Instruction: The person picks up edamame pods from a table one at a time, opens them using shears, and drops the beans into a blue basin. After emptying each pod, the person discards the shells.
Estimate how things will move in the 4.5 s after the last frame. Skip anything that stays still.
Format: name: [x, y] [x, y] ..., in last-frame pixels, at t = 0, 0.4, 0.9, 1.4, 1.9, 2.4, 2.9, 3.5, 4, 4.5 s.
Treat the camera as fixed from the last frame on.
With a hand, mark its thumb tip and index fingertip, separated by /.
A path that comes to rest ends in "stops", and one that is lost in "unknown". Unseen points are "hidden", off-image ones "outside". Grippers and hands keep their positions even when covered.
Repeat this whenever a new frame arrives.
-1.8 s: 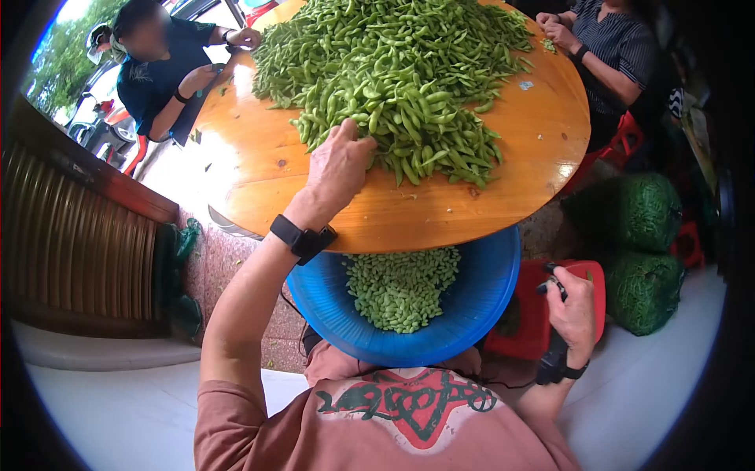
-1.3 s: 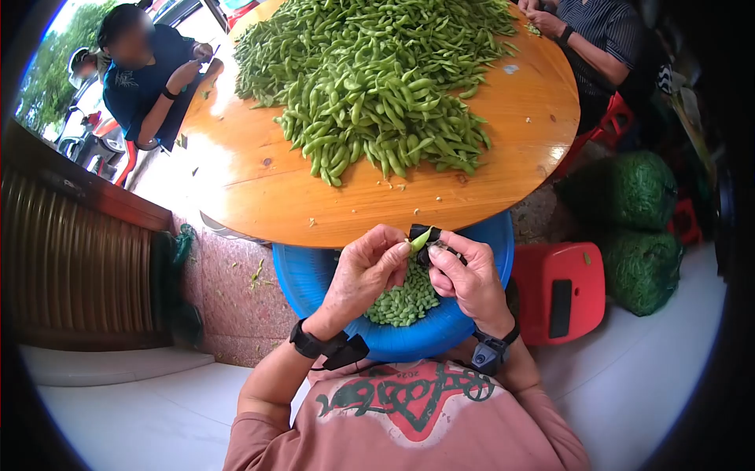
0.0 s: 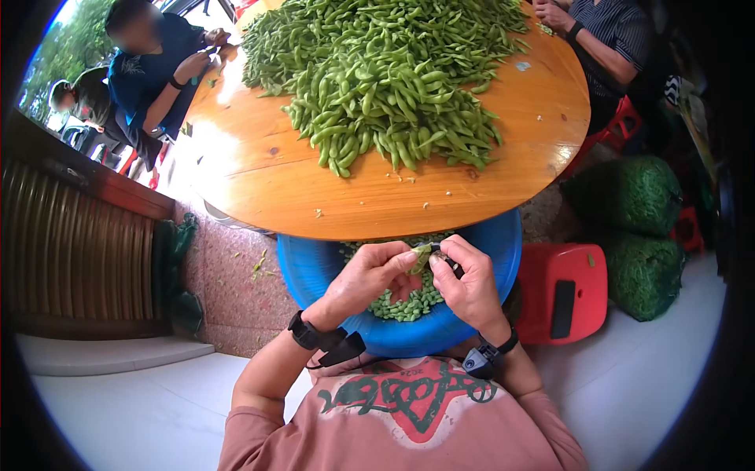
small black shears: [444, 254] [431, 253] [579, 275] [484, 252] [434, 236] [438, 262] [432, 274] [433, 264] [419, 253] [435, 255]
green edamame pod: [421, 257] [418, 256] [546, 285] hidden hidden hidden hidden hidden hidden hidden
green edamame pod: hidden hidden hidden hidden [425, 231] [427, 263] [416, 267] [416, 258] [404, 251] [415, 253]
left hand: [415, 251]/[419, 271] [409, 261]/[422, 251] [340, 162]/[344, 153] [356, 169]/[351, 159] [414, 245]/[413, 247] [420, 267]/[417, 268] [414, 276]/[414, 262] [413, 261]/[428, 252] [422, 276]/[417, 267] [409, 263]/[416, 261]
right hand: [433, 261]/[432, 256] [430, 263]/[432, 254] [575, 283]/[574, 273] [488, 257]/[488, 254] [436, 244]/[423, 245] [432, 276]/[425, 272] [425, 281]/[423, 273] [428, 270]/[427, 262] [418, 270]/[416, 249] [428, 261]/[422, 262]

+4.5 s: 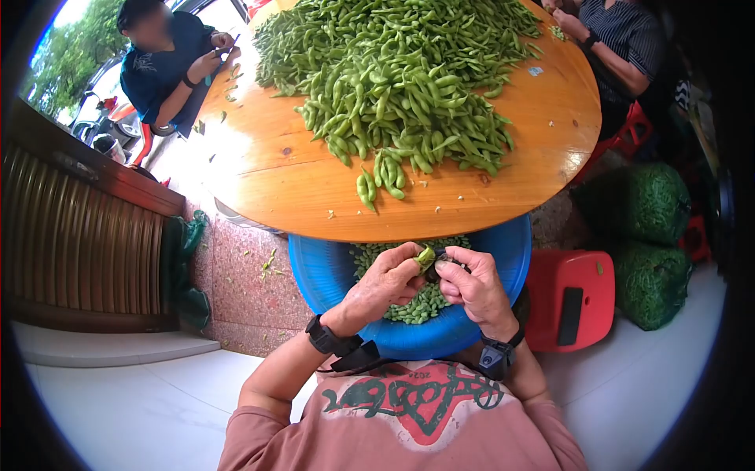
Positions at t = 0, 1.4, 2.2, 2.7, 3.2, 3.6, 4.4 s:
small black shears: [446, 259] [483, 264] [449, 252] [445, 269] [448, 265] [464, 264] [458, 256]
green edamame pod: [362, 190] [353, 169] [436, 249] [445, 272] [426, 258] [444, 261] [440, 255]
left hand: [420, 266]/[426, 264] [340, 182]/[334, 173] [425, 265]/[415, 261] [429, 285]/[426, 274] [431, 265]/[431, 247] [436, 270]/[435, 259] [430, 257]/[437, 266]
right hand: [438, 265]/[432, 266] [488, 270]/[488, 264] [449, 257]/[437, 255] [456, 269]/[444, 270] [451, 273]/[445, 263] [457, 269]/[446, 267] [456, 266]/[447, 267]

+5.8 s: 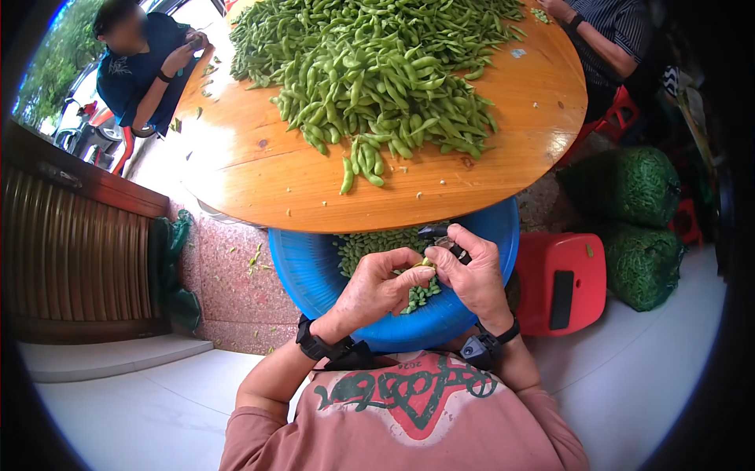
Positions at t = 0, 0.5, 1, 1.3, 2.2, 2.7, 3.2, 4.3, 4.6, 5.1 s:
small black shears: [446, 240] [444, 239] [447, 232] [447, 233] [457, 236] [460, 233] [449, 238] [463, 239] [559, 265] [457, 241]
green edamame pod: [425, 264] [427, 264] [427, 258] [430, 257] [436, 244] [441, 244] [433, 244] [445, 242] [521, 266] hidden
green edamame pod: [347, 177] [347, 177] [347, 177] [347, 177] [347, 177] [347, 177] [347, 177] [347, 177] [347, 177] [391, 209]
left hand: [426, 265]/[427, 278] [424, 260]/[430, 282] [422, 260]/[432, 271] [427, 260]/[435, 266] [425, 257]/[426, 251] [423, 252]/[418, 262] [420, 250]/[421, 267] [419, 265]/[423, 272] [369, 224]/[362, 216] [379, 225]/[376, 226]
right hand: [427, 250]/[433, 253] [429, 247]/[430, 249] [431, 238]/[434, 230] [434, 239]/[438, 230] [434, 250]/[443, 222] [436, 256]/[441, 218] [429, 256]/[434, 229] [449, 253]/[453, 238] [546, 265]/[556, 240] [461, 242]/[454, 237]

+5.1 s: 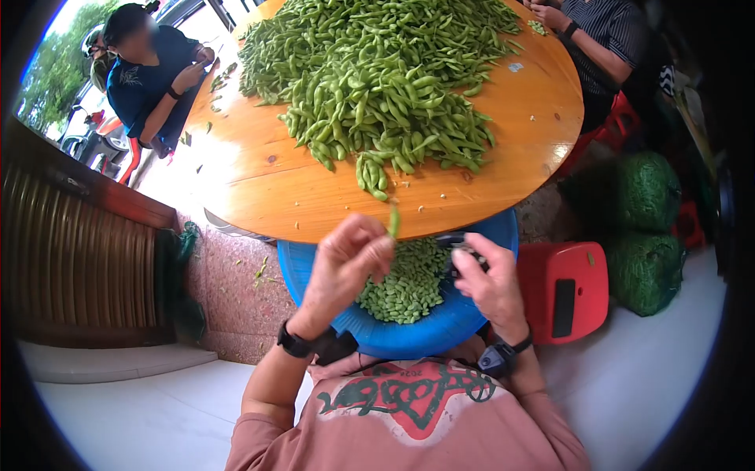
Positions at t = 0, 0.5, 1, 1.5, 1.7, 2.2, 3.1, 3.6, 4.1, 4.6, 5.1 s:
small black shears: [457, 251] [438, 259] [441, 265] [420, 255] [419, 252] [423, 256] [434, 261] [557, 267] [492, 256] [452, 243] [440, 257]
green edamame pod: [394, 221] [433, 254] [422, 257] [408, 252] [408, 249] [408, 255] [416, 262] [536, 267] hidden hidden hidden
green edamame pod: hidden hidden hidden hidden hidden hidden hidden hidden [358, 192] [415, 223] [427, 251]
left hand: [383, 237]/[380, 237] [419, 269]/[412, 262] [424, 265]/[421, 255] [406, 255]/[424, 243] [412, 259]/[425, 253] [412, 260]/[429, 249] [412, 268]/[427, 268] [383, 220]/[380, 209] [356, 189]/[350, 183] [406, 241]/[408, 235] [415, 263]/[411, 258]
right hand: [460, 251]/[453, 247] [440, 262]/[427, 259] [432, 275]/[432, 266] [420, 268]/[418, 259] [422, 268]/[420, 257] [425, 271]/[418, 253] [429, 266]/[422, 270] [551, 271]/[550, 262] [494, 261]/[495, 253] [454, 252]/[443, 243] [438, 261]/[430, 260]

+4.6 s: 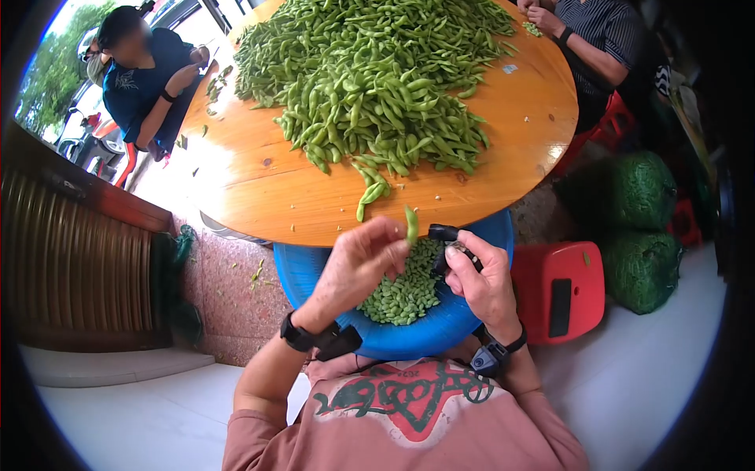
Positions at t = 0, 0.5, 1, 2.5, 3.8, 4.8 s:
small black shears: [447, 244] [435, 258] [437, 264] [429, 268] [431, 257] [467, 249]
green edamame pod: [410, 225] [423, 252] [425, 266] [419, 291] [414, 279] [445, 273]
left hand: [402, 243]/[404, 237] [410, 265]/[406, 259] [419, 280]/[419, 268] [419, 289]/[411, 289] [412, 282]/[417, 290] [402, 287]/[413, 277]
right hand: [449, 253]/[438, 245] [433, 263]/[426, 261] [433, 273]/[427, 275] [422, 279]/[419, 275] [419, 267]/[419, 265] [457, 266]/[456, 253]

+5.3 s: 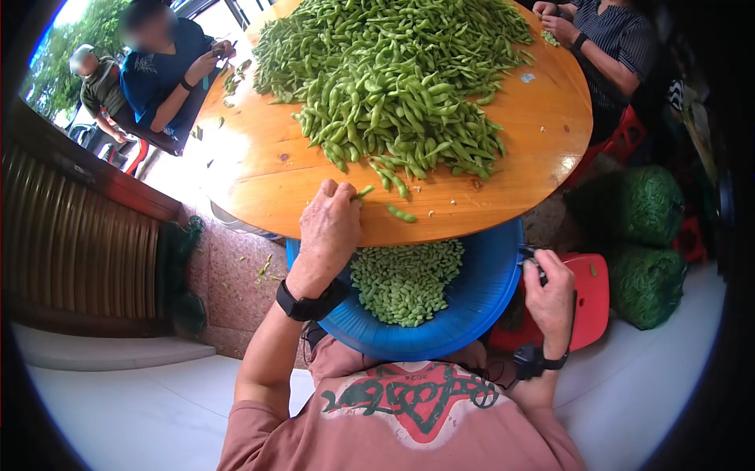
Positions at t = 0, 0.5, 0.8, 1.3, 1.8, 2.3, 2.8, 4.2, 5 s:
small black shears: [531, 261] [449, 266] [450, 270] [449, 279] [433, 267] [452, 264] [521, 295] [444, 268] [456, 257]
green edamame pod: [363, 192] [437, 252] [437, 268] [428, 273] [422, 261] [435, 260] [507, 302] hidden hidden
green edamame pod: [401, 214] [401, 214] [401, 214] [401, 214] [401, 214] [401, 214] [401, 214] [432, 269] [439, 261]
left hand: [360, 202]/[353, 195] [425, 267]/[426, 268] [420, 275]/[419, 275] [435, 282]/[426, 273] [423, 271]/[437, 256] [427, 262]/[437, 269] [416, 289]/[426, 282] [436, 272]/[434, 275] [428, 267]/[433, 267]
right hand: [531, 264]/[531, 260] [448, 269]/[435, 260] [448, 274]/[440, 270] [440, 289]/[438, 282] [434, 278]/[432, 268] [449, 268]/[443, 266] [521, 300]/[520, 298] [444, 278]/[441, 273] [446, 270]/[448, 260]

